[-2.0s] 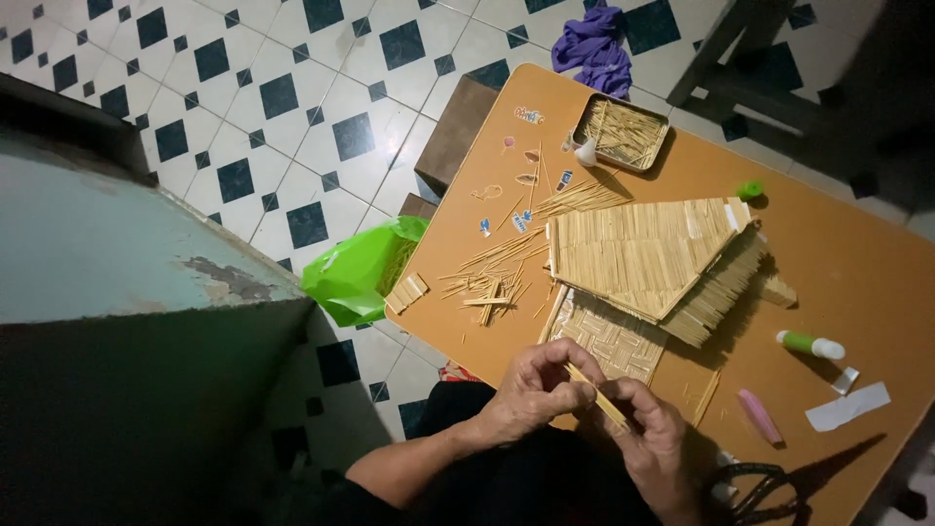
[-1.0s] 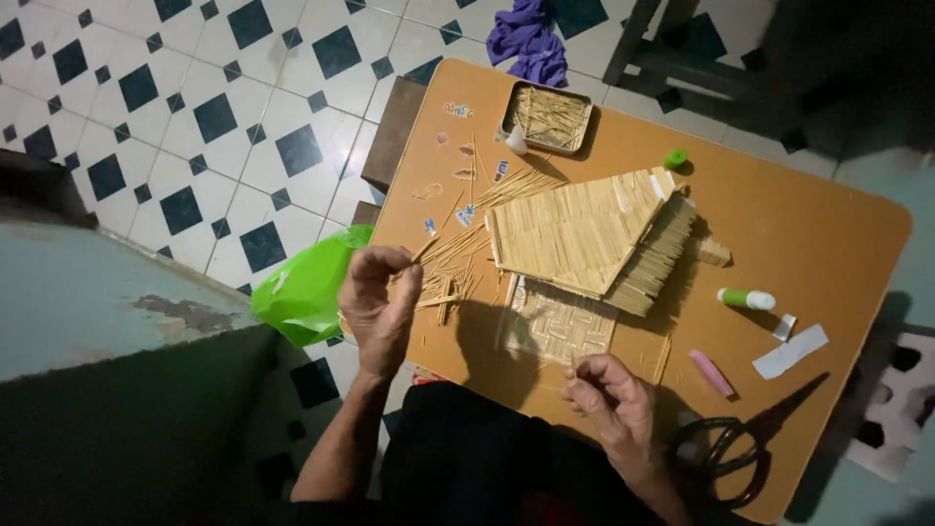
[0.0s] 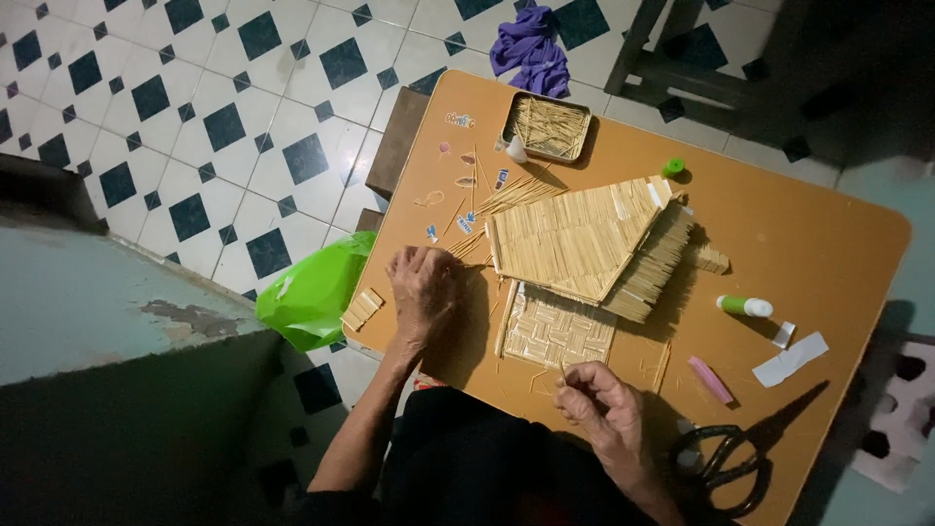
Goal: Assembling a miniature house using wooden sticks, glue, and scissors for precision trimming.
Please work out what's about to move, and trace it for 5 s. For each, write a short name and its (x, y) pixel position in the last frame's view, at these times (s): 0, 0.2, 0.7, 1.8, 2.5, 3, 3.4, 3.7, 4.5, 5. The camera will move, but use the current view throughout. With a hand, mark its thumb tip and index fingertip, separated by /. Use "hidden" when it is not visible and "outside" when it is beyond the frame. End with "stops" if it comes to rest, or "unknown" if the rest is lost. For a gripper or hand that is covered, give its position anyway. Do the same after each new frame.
short wooden stick piece: (562, 371) (562, 370) (541, 375) (557, 380) (559, 378) (560, 375) (560, 370) (565, 366) (576, 380) (573, 389)
flat wooden stick strip: (439, 306) (439, 306) (439, 306) (439, 306) hidden hidden (497, 359) (551, 367) (565, 374) (572, 384)
left hand: (453, 264)/(450, 258) (448, 262)/(454, 256) (534, 378)/(544, 368) (554, 392)/(554, 378) (439, 294)/(439, 296) (443, 298)/(441, 301) (484, 359)/(489, 361) (546, 380)/(546, 379) (565, 386)/(568, 381) (569, 392)/(562, 388)
right hand: (565, 392)/(560, 389) (565, 392)/(559, 389) (545, 389)/(541, 391) (552, 395)/(550, 394) (555, 394)/(559, 402) (557, 394)/(556, 401) (556, 386)/(557, 387) (560, 379)/(566, 373) (565, 396)/(576, 407) (575, 402)/(579, 410)

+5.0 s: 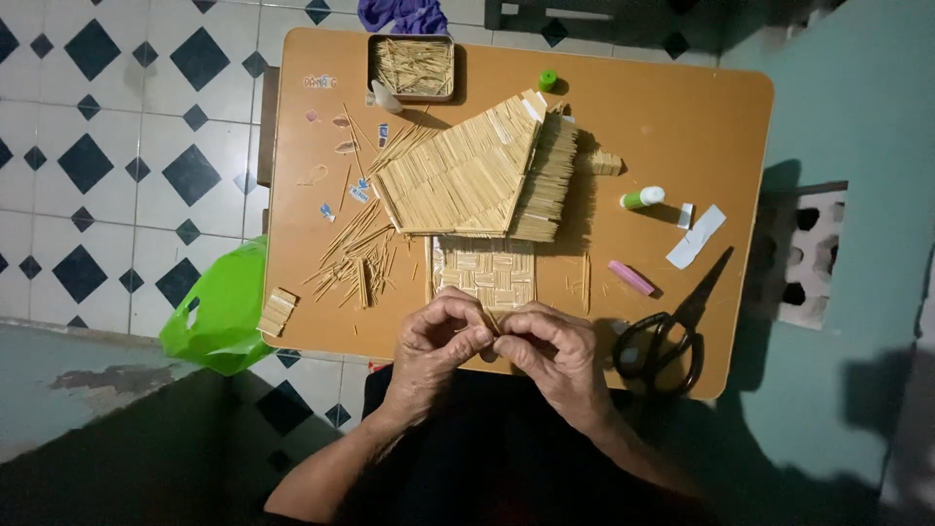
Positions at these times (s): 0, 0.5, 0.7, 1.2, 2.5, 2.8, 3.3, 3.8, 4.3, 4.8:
short wooden stick piece: (492, 324) (483, 327) (489, 332) (493, 342) (480, 333) (484, 330) (497, 346) (491, 323) (480, 309) (509, 299)
flat wooden stick strip: (488, 320) (481, 325) (487, 331) (489, 344) (478, 332) (482, 329) (491, 345) (462, 344) (460, 317) (436, 322)
left hand: (491, 329)/(484, 327) (480, 330)/(478, 328) (489, 337)/(489, 333) (498, 351)/(495, 345) (477, 341)/(476, 329) (488, 341)/(485, 331) (505, 351)/(499, 346) (459, 330)/(458, 331) (463, 313)/(467, 303) (439, 322)/(435, 314)
right hand: (494, 336)/(501, 343) (481, 341)/(484, 344) (490, 343)/(492, 351) (486, 355)/(498, 369) (479, 344)/(482, 343) (484, 346)/(490, 341) (501, 351)/(501, 343) (489, 337)/(496, 334) (480, 318)/(484, 317) (499, 310)/(508, 293)

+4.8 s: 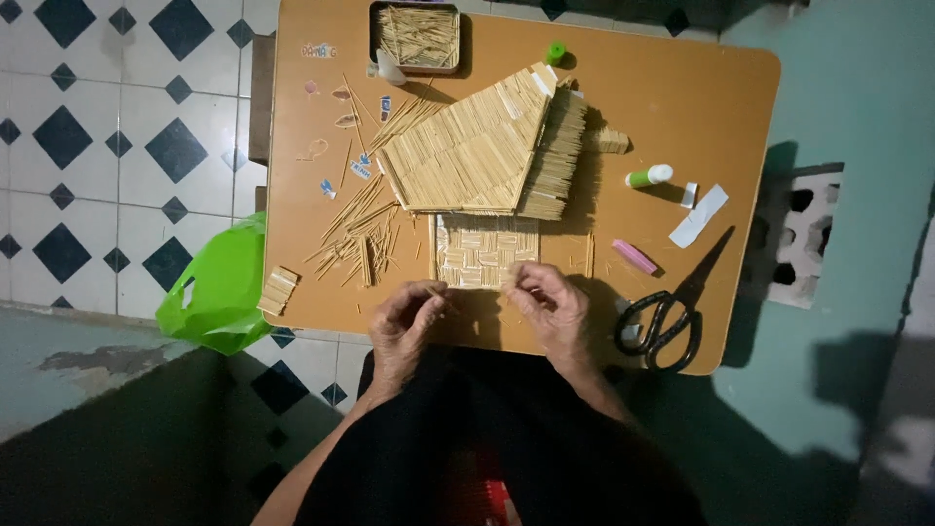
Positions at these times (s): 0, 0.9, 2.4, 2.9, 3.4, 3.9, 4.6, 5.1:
short wooden stick piece: (516, 278) (482, 296) (479, 296) (476, 293) hidden hidden hidden hidden
flat wooden stick strip: (444, 300) (477, 292) (476, 291) (473, 288) (473, 289) (482, 291) (485, 294) (492, 300)
left hand: (445, 300)/(441, 292) (489, 295)/(489, 292) (482, 293)/(486, 291) (479, 287)/(484, 289) (479, 291)/(481, 297) (485, 295)/(486, 301) (490, 298)/(492, 295) (501, 309)/(502, 310)
right hand: (505, 288)/(514, 271) (484, 303)/(488, 293) (486, 303)/(491, 307) (483, 307)/(488, 310) (481, 305)/(479, 311) (483, 303)/(490, 322) (489, 305)/(492, 309) (493, 323)/(499, 341)

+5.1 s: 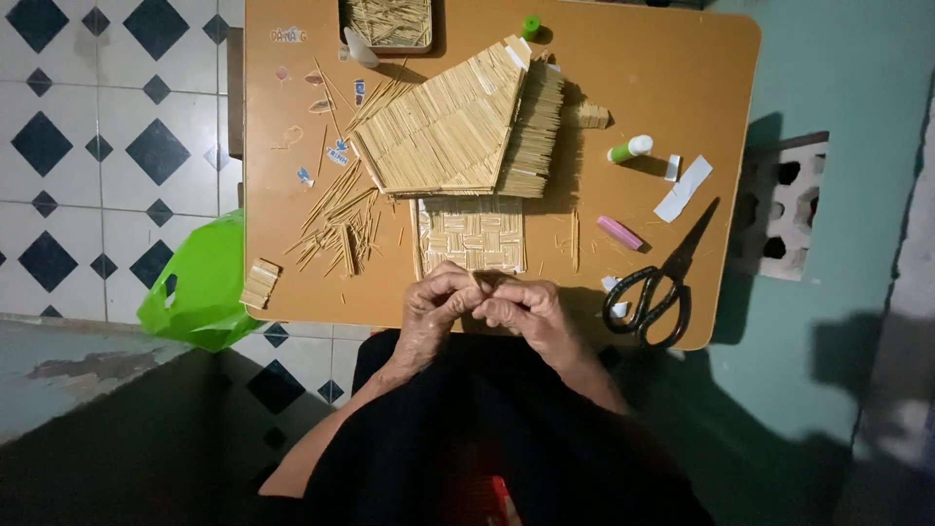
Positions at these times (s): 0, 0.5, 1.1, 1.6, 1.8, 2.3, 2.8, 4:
flat wooden stick strip: (475, 281) (482, 282) (482, 278) (488, 282) (487, 282) (488, 285) (367, 266) (330, 282)
left hand: (484, 289)/(486, 291) (489, 297)/(490, 294) (486, 289)/(487, 281) (492, 293)/(496, 282) (493, 291)/(498, 285) (492, 298)/(496, 289) (370, 270)/(382, 264) (332, 280)/(334, 273)
right hand: (477, 304)/(484, 322) (489, 303)/(482, 309) (487, 295)/(496, 318) (488, 302)/(493, 323) (491, 302)/(489, 308) (489, 307)/(485, 311) (691, 260)/(689, 259) (643, 310)/(684, 286)

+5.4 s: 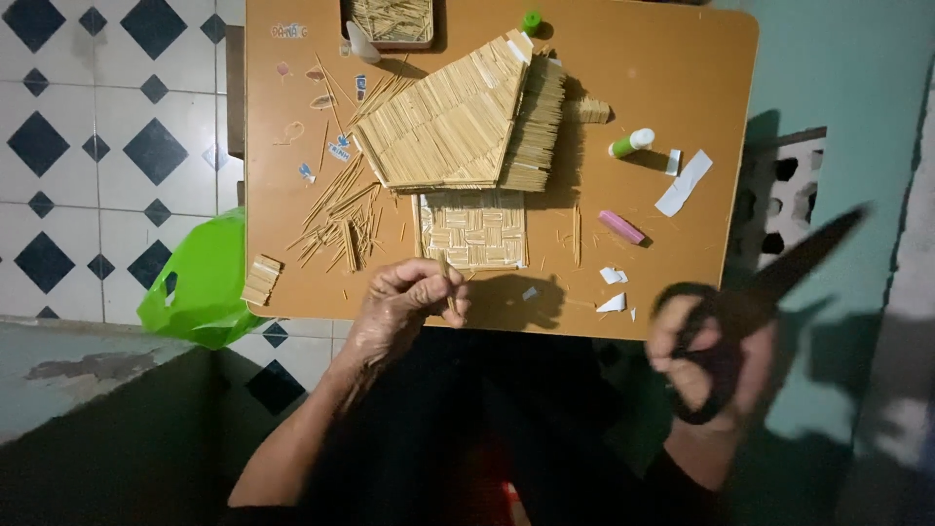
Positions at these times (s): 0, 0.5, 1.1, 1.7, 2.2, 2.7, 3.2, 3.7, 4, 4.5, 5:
black scissors: (742, 310) (604, 330) (577, 321) (569, 317) (568, 316) (570, 318) (574, 309) (562, 314) (560, 313) (541, 314) (533, 317)
short wooden stick piece: hidden hidden hidden hidden hidden hidden hidden hidden hidden (457, 280) (476, 292)
flat wooden stick strip: (446, 281) (495, 291) (509, 296) (509, 302) (508, 306) (511, 292) (415, 261) (401, 253) (392, 266) stops
left hand: (448, 285)/(455, 284) (497, 287)/(505, 284) (513, 296)/(523, 290) (519, 304)/(527, 298) (516, 306)/(529, 296) (513, 292)/(522, 290) (403, 266)/(411, 260) (386, 255)/(388, 264) (375, 262)/(379, 263) (451, 291)/(455, 287) (476, 297)/(476, 297)
right hand: (676, 362)/(696, 355) (601, 405)/(563, 305) (560, 375)/(567, 297) (548, 373)/(546, 290) (546, 381)/(547, 289) (534, 364)/(546, 280) (550, 349)/(564, 287) (540, 350)/(555, 285) (538, 353)/(555, 287) (523, 360)/(526, 301) (516, 367)/(514, 295)

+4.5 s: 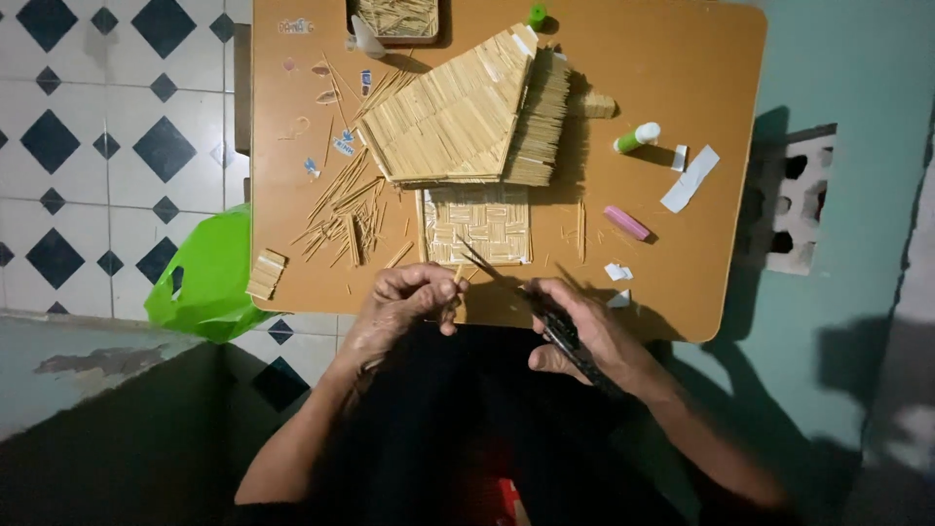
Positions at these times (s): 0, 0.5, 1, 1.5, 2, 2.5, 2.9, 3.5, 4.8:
black scissors: (544, 310) (535, 312) (533, 310) (530, 309) (529, 311) (540, 311) (550, 310) (581, 318) (612, 280)
short wooden stick piece: (459, 275) (477, 287) (475, 288) (475, 287) (481, 290) (497, 289) (510, 287) (543, 288) (544, 261)
left hand: (453, 285)/(457, 282) (478, 291)/(478, 292) (480, 296)/(480, 294) (483, 297)/(484, 295) (485, 300)/(485, 300) (496, 297)/(497, 298) (507, 292)/(512, 297) (536, 293)/(541, 299) (544, 267)/(550, 259)
right hand: (525, 356)/(529, 298) (517, 363)/(516, 291) (511, 361)/(510, 292) (511, 361)/(508, 292) (508, 364)/(507, 289) (521, 372)/(525, 289) (525, 361)/(540, 281) (554, 334)/(572, 319) (544, 287)/(591, 255)

